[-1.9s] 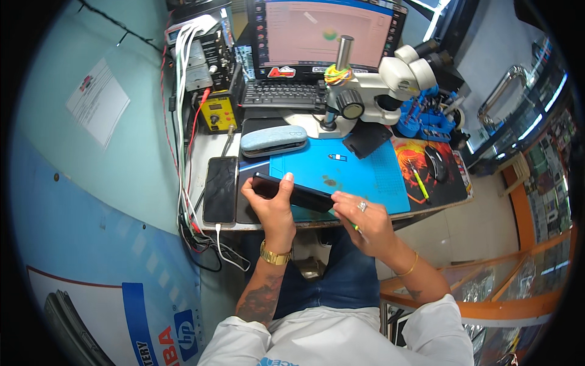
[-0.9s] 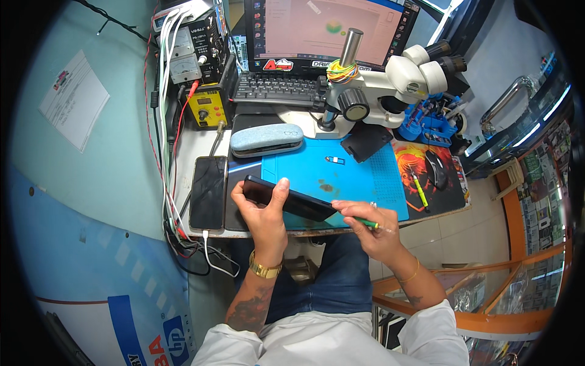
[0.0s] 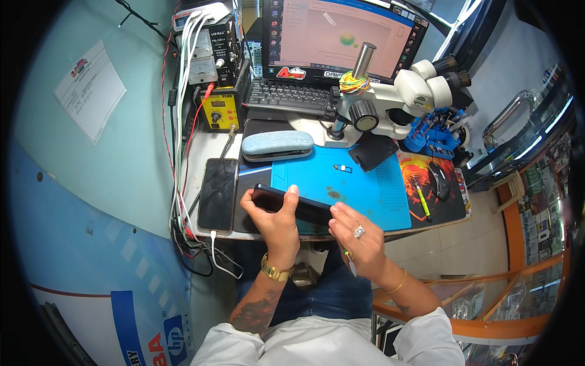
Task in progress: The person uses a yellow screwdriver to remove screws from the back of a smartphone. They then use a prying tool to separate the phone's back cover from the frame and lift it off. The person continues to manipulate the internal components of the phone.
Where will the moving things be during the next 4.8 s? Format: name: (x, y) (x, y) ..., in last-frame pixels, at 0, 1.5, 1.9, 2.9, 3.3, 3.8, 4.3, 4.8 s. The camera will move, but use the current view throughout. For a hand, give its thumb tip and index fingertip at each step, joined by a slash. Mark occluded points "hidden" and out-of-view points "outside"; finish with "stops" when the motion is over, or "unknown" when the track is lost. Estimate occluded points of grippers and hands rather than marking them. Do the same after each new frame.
black smartphone with dark blue back cover: (295, 205) (335, 204) (328, 216) (326, 206) (326, 195) (337, 198) (342, 201) (337, 199)
green-handled prying tool: (347, 256) (393, 216) (387, 228) (371, 227) (378, 209) (397, 211) (395, 208) (388, 239)
left hand: (291, 189)/(260, 184) (319, 215)/(319, 205) (314, 219)/(320, 206) (324, 208)/(321, 196) (330, 194)/(333, 178) (331, 200)/(336, 183) (348, 207)/(349, 192) (345, 202)/(344, 186)
right hand: (332, 231)/(335, 221) (372, 210)/(370, 200) (363, 225)/(361, 216) (348, 220)/(352, 207) (356, 206)/(354, 196) (375, 208)/(372, 198) (375, 213)/(374, 201) (365, 223)/(368, 209)

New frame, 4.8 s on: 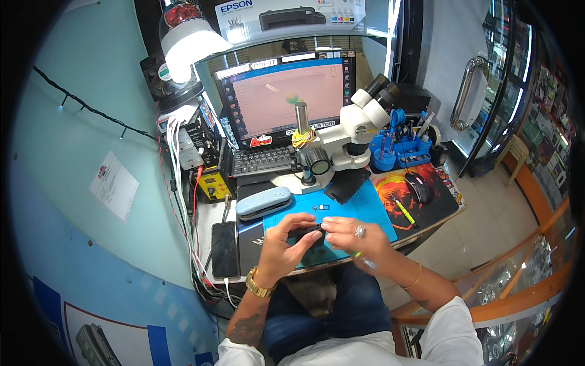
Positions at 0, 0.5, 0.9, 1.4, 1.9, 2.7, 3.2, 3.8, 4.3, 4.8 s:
green-handled prying tool: (357, 255) (348, 236) (329, 274) (358, 247) (364, 231) (367, 233) (368, 236) (368, 240) (367, 245) (364, 252)
left hand: (318, 235)/(313, 223) (319, 239)/(314, 229) (314, 234)/(311, 225) (317, 230)/(311, 220) (325, 240)/(320, 235) (326, 243)/(324, 235) stops
right hand: (335, 248)/(330, 236) (329, 246)/(320, 236) (315, 251)/(305, 246) (333, 242)/(327, 233) (349, 235)/(343, 233) (352, 236)/(345, 234) (353, 239)/(348, 236) (352, 241)/(348, 238) (350, 245)/(348, 240) (346, 248)/(346, 240)

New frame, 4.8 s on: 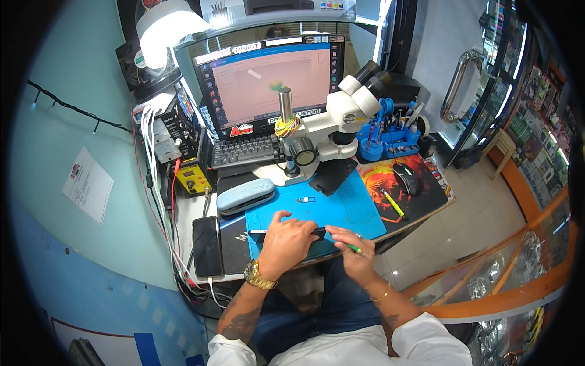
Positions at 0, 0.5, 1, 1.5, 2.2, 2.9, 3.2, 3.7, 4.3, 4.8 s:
black smartphone with dark blue back cover: (287, 235) (288, 235) (289, 234) (288, 234) (289, 233) (296, 240) (295, 242) (290, 244) (283, 245) (304, 239)
green-handled prying tool: (353, 247) (358, 234) (358, 231) (341, 263) (350, 219) (355, 225) (351, 229) (322, 252) (320, 250) (296, 279)
left hand: (314, 237)/(312, 231) (314, 235)/(312, 230) (316, 235)/(312, 230) (314, 235)/(312, 228) (277, 236)/(275, 228) (287, 247)/(283, 240) (287, 247)/(284, 241) (290, 248)/(286, 240) (291, 248)/(288, 239) (285, 249)/(283, 243)
right hand: (333, 242)/(334, 234) (343, 235)/(337, 231) (343, 234)/(338, 230) (332, 244)/(323, 237) (335, 228)/(327, 223) (339, 237)/(331, 230) (335, 239)/(328, 233) (319, 253)/(310, 247) (303, 255)/(293, 250) (284, 265)/(275, 258)

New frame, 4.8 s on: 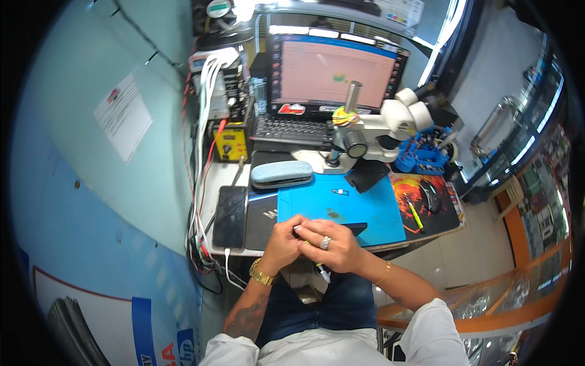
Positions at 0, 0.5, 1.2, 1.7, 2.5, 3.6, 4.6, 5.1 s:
black smartphone with dark blue back cover: (335, 229) (322, 228) (336, 209) (317, 204) (320, 206) (286, 239) (295, 218) (303, 212)
green-handled prying tool: (320, 266) (391, 237) (358, 199) (349, 210) (342, 227) (307, 221) (369, 234) (357, 239)
left hand: (311, 235)/(310, 229) (309, 231)/(306, 223) (349, 228)/(321, 192) (329, 220)/(301, 184) (334, 221)/(299, 188) (301, 255)/(264, 219) (279, 209)/(262, 186) (278, 200)/(269, 189)
right hand: (311, 250)/(304, 242) (369, 236)/(365, 227) (339, 204)/(336, 195) (332, 224)/(322, 189) (332, 224)/(331, 177) (295, 223)/(287, 194) (352, 237)/(351, 230) (341, 239)/(341, 231)

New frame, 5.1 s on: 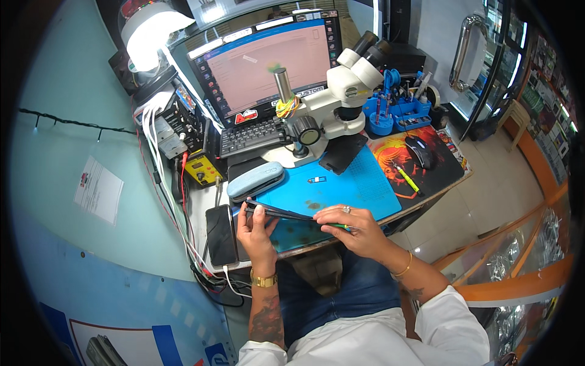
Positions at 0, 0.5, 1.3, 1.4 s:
green-handled prying tool: (340, 226) (339, 226) (346, 211) (346, 210)
right hand: (323, 230)/(320, 222) (323, 230)/(322, 222) (327, 213)/(326, 210) (328, 211)/(326, 209)

